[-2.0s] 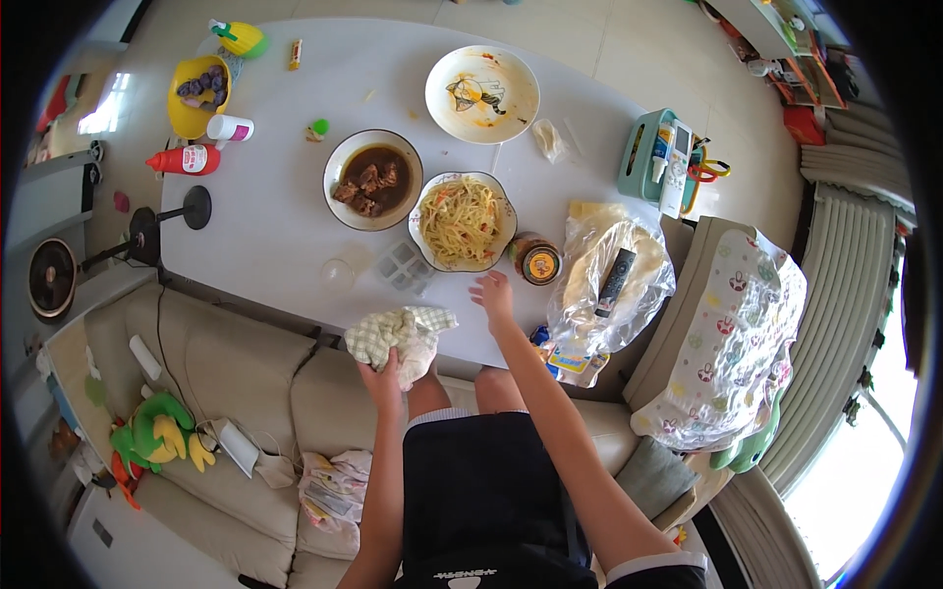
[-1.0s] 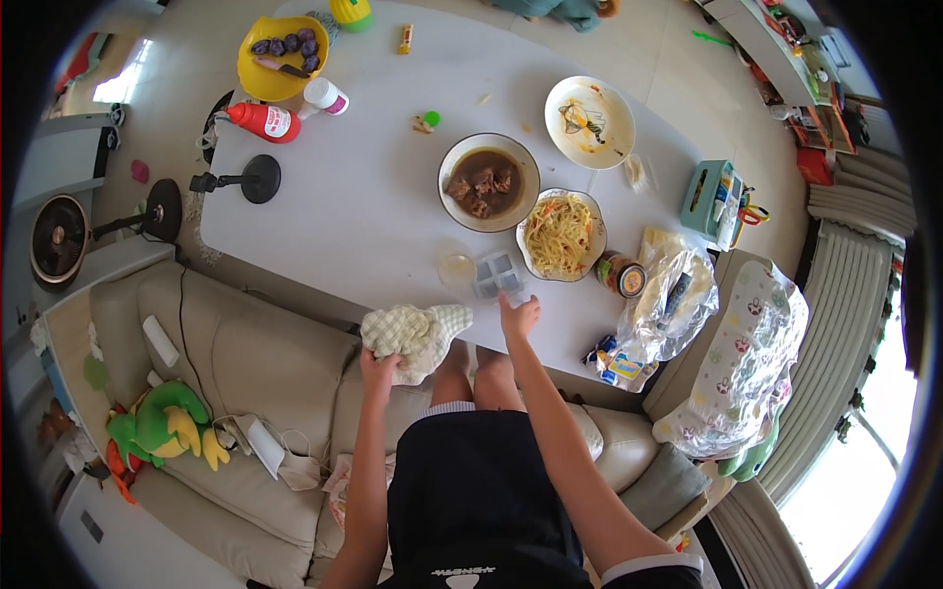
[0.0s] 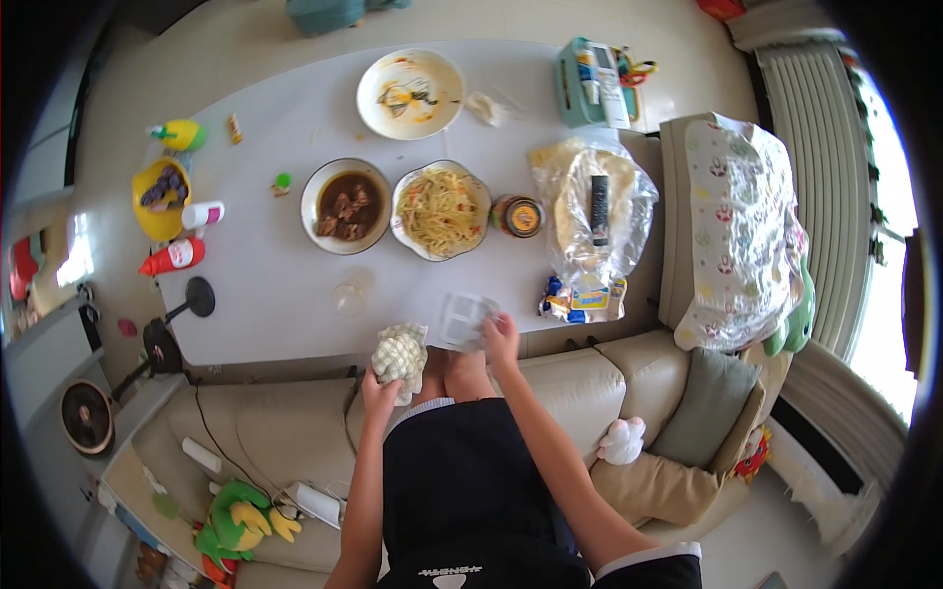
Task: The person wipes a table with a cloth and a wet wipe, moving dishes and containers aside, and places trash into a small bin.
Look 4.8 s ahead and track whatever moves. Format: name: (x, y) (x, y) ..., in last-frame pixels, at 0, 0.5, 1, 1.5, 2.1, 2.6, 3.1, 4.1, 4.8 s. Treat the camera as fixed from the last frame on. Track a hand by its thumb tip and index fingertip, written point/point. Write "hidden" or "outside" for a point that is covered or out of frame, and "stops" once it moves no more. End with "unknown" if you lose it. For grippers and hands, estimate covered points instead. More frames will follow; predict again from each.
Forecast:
green checkered cloth: (399, 358) (431, 347) (438, 339) (428, 323) (443, 319) stops
gray ice cube tray: (466, 320) (591, 193) (603, 162) stops
crumpled stained tissue: (485, 109) (485, 109) (485, 109) (482, 103) (498, 180) (540, 91) (512, 101) (479, 155) (465, 148)
left hand: (399, 378)/(386, 353) (437, 363)/(434, 335) (428, 357)/(422, 328) (443, 342)/(435, 319) (455, 313)/(455, 302) (464, 332)/(455, 302) (461, 333)/(451, 303) (465, 332)/(455, 301) (468, 330)/(459, 298)
right hand: (489, 317)/(491, 315) (619, 212)/(622, 214) (603, 195)/(615, 195) (495, 126)/(494, 104) (515, 184)/(508, 181) (547, 108)/(547, 96) (521, 118)/(521, 107) (482, 168)/(492, 161) (469, 110)/(464, 109)

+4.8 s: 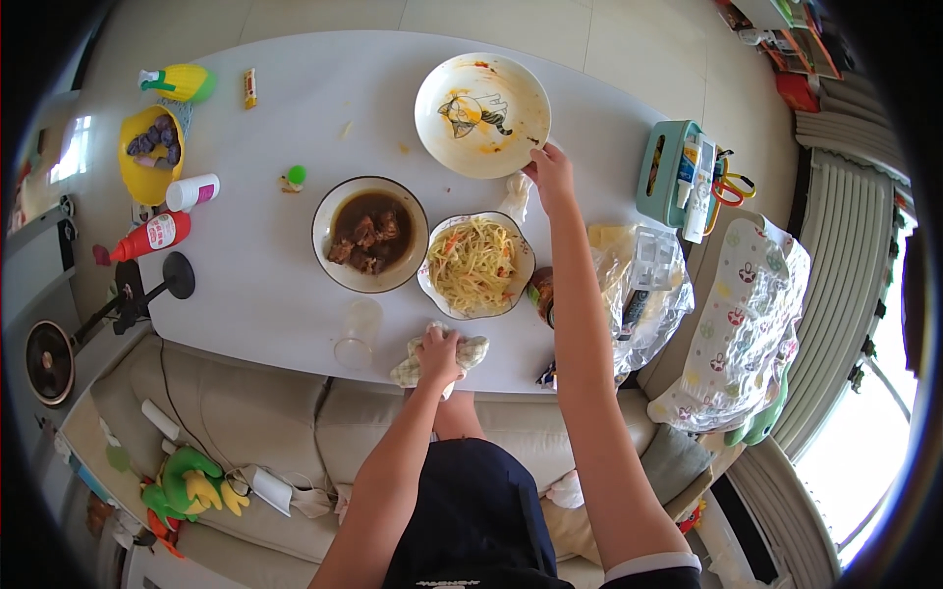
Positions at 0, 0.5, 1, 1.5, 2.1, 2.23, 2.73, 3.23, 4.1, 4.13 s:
crumpled stained tissue: (516, 196) (516, 196) (516, 196) (516, 196) (516, 196) (516, 196) (516, 196) (518, 191) (446, 111) (438, 116)
dirty white plate: (482, 115) (507, 115) (597, 147) (606, 227) (596, 195) (607, 169) (608, 121) stops
clear straw wrapper: (549, 134) (549, 134) (549, 134) (549, 134) (549, 134) (549, 134) (549, 134) (549, 134) (401, 130) (394, 134)
right hand: (533, 148)/(526, 142) (544, 167)/(538, 161) (605, 203)/(601, 198) (620, 288)/(613, 276) (609, 250)/(602, 244) (609, 224)/(605, 218) (604, 170)/(602, 169) (517, 197)/(519, 184) (448, 151)/(453, 117) (440, 157)/(444, 122)

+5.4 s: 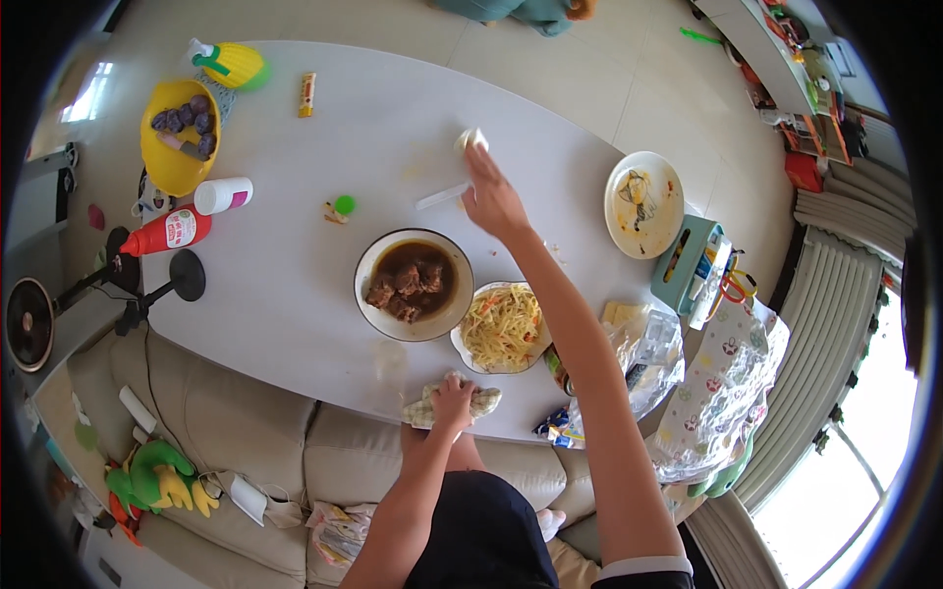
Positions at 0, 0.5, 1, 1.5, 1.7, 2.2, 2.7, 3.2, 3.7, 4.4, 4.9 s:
green checkered cloth: (452, 403) (454, 400) (454, 400) (456, 399) (454, 402) (345, 430) (307, 372) (307, 372) (307, 372) (301, 368) (423, 408)
crumpled stained tissue: (471, 141) (583, 269) (468, 174) (576, 261) (531, 239) (517, 218) stops
clear plastic cup: (387, 377) (387, 377) (387, 377) (387, 377) (387, 377) (387, 377) (390, 379) (393, 380) (482, 430) (349, 468) (340, 472)
sauce jar with orange lid: (560, 368) (560, 368) (560, 368) (560, 368) (560, 368) (560, 368) (574, 359) (598, 317) (607, 329) stops
left hand: (469, 419)/(472, 388) (470, 418)/(473, 386) (469, 417)/(473, 383) (474, 412)/(478, 384) (472, 411)/(477, 389) (354, 443)/(341, 422) (393, 399)/(373, 360) (401, 398)/(381, 365) (480, 443)/(477, 409) (371, 475)/(333, 460) (359, 484)/(318, 468)
right hand: (472, 188)/(470, 149) (580, 304)/(580, 273) (480, 188)/(468, 173) (575, 274)/(579, 262) (543, 245)/(543, 235) (542, 241)/(556, 210) (565, 377)/(595, 345) (590, 335)/(617, 303) (595, 383)/(618, 370) (325, 363)/(292, 362) (447, 431)/(441, 417)

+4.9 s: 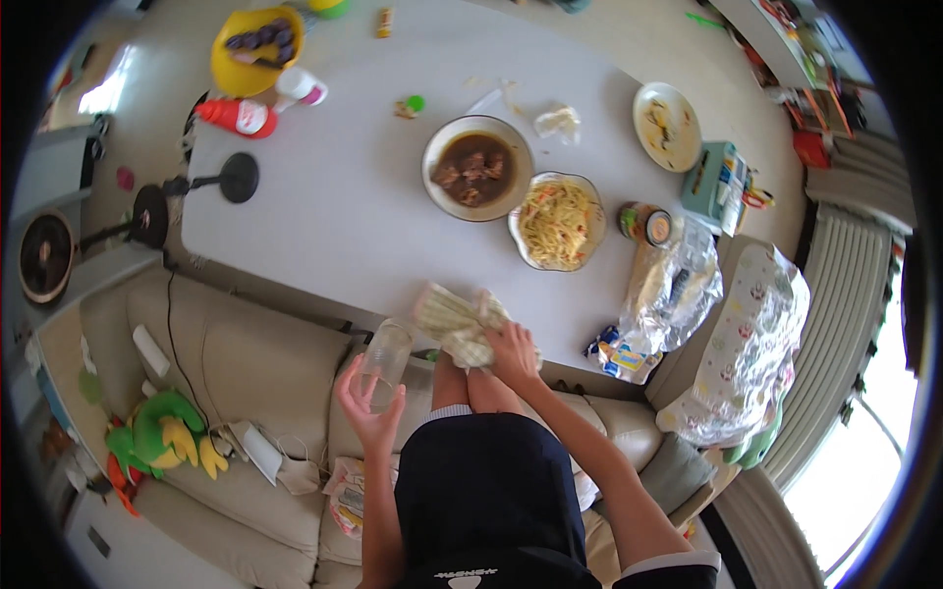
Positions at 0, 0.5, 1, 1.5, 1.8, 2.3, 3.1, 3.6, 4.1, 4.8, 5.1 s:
green checkered cloth: (469, 324) (539, 322) (564, 314) (498, 328) (335, 249) (318, 235) stops
clear plastic cup: (383, 365) (488, 341) (466, 333) (375, 341) (303, 362) (386, 332) (466, 308) (369, 268) (372, 252) stops
blue and yellow wet wipe pack: (623, 356) (623, 356) (623, 356) (623, 356) (623, 356) (623, 356) (617, 354) (588, 353) (515, 327) (501, 310) (483, 303)
left hand: (402, 389)/(357, 366) (486, 368)/(472, 329) (461, 360)/(445, 320) (383, 361)/(342, 340) (318, 376)/(277, 376) (408, 360)/(362, 341) (468, 333)/(445, 295) (385, 280)/(350, 256) (387, 264)/(354, 238) (458, 320)/(427, 300) (471, 318)/(469, 317)
right hand: (492, 351)/(487, 333) (567, 311)/(573, 307) (570, 322)/(592, 297) (503, 346)/(513, 311) (370, 313)/(365, 254) (556, 119)/(589, 127) (618, 368)/(630, 355) (577, 381)/(603, 365) (515, 374)/(547, 339) (505, 358)/(528, 326) (487, 353)/(521, 316)

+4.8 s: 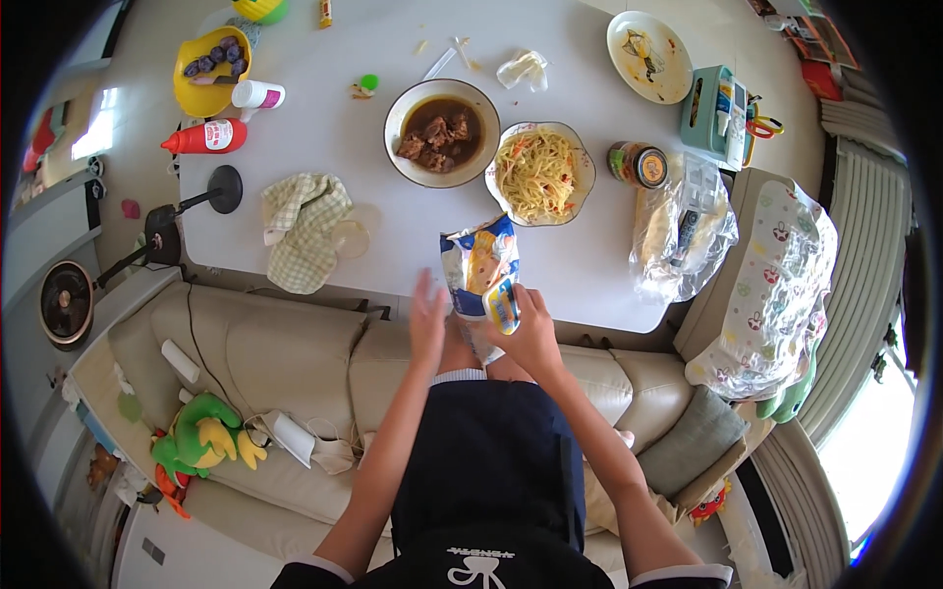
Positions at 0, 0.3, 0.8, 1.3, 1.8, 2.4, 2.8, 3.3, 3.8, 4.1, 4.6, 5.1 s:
blue and yellow wet wipe pack: (483, 275) (465, 269) (455, 281) (459, 289) (467, 303) (475, 314) (479, 317) (473, 321) (475, 321) (466, 326) (456, 326) (466, 332)
left hand: (444, 290)/(415, 274) (455, 287)/(457, 285) (438, 297)/(439, 292) (428, 293)/(437, 287) (446, 301)/(448, 297) (454, 306)/(459, 308) (456, 308)/(464, 310) (455, 312)/(460, 314) (452, 311)/(457, 314) (443, 310)/(451, 321) (420, 317)/(436, 325) (433, 320)/(448, 329)
right hand: (494, 324)/(517, 288) (478, 320)/(510, 278) (472, 324)/(496, 302) (487, 325)/(482, 312) (492, 318)/(496, 314) (493, 332)/(495, 325) (500, 347)/(496, 337) (495, 350)/(489, 329) (484, 340)/(486, 332) (475, 342)/(482, 338) stops

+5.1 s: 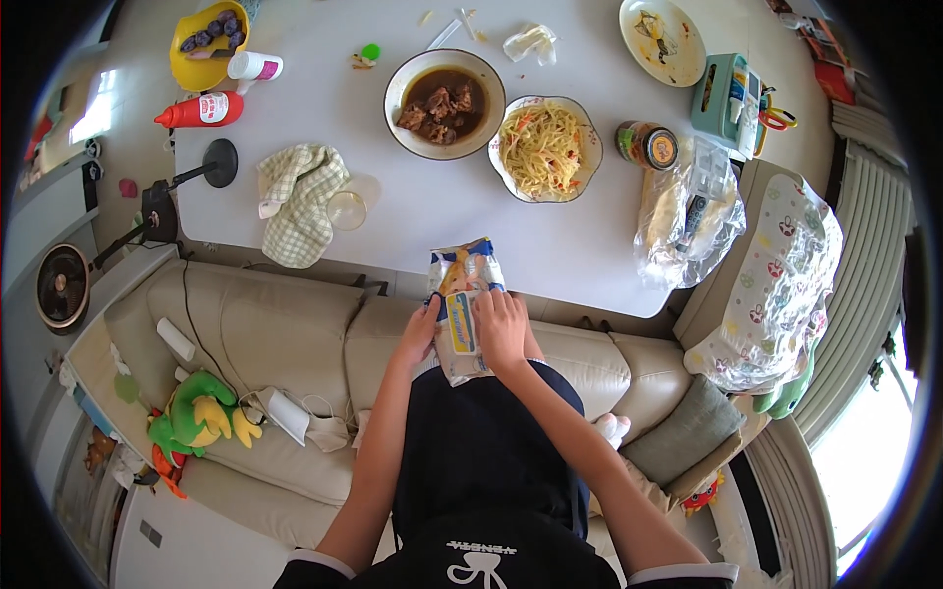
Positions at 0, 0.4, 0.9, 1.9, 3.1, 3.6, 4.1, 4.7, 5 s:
blue and yellow wet wipe pack: (466, 309) (472, 302) (480, 307) (473, 306) (461, 299) (531, 300) (637, 302) (628, 294) (628, 294)
clean white wet wipe: hidden hidden hidden hidden (500, 264) (498, 258) (516, 262) (491, 250) (418, 271)
left hand: (432, 296)/(447, 305) (438, 293)/(456, 303) (459, 304)/(462, 314) (447, 296)/(451, 307) (438, 300)/(437, 310) (496, 291)/(496, 289) (503, 290)/(505, 279) (428, 298)/(434, 289) (395, 298)/(397, 284)
right hand: (477, 314)/(479, 312) (478, 323)/(479, 319) (490, 318)/(490, 317) (493, 349)/(494, 348) (464, 324)/(508, 273) (525, 314)/(523, 304) (613, 312)/(610, 322) (481, 272)/(481, 254) (419, 311)/(410, 290)

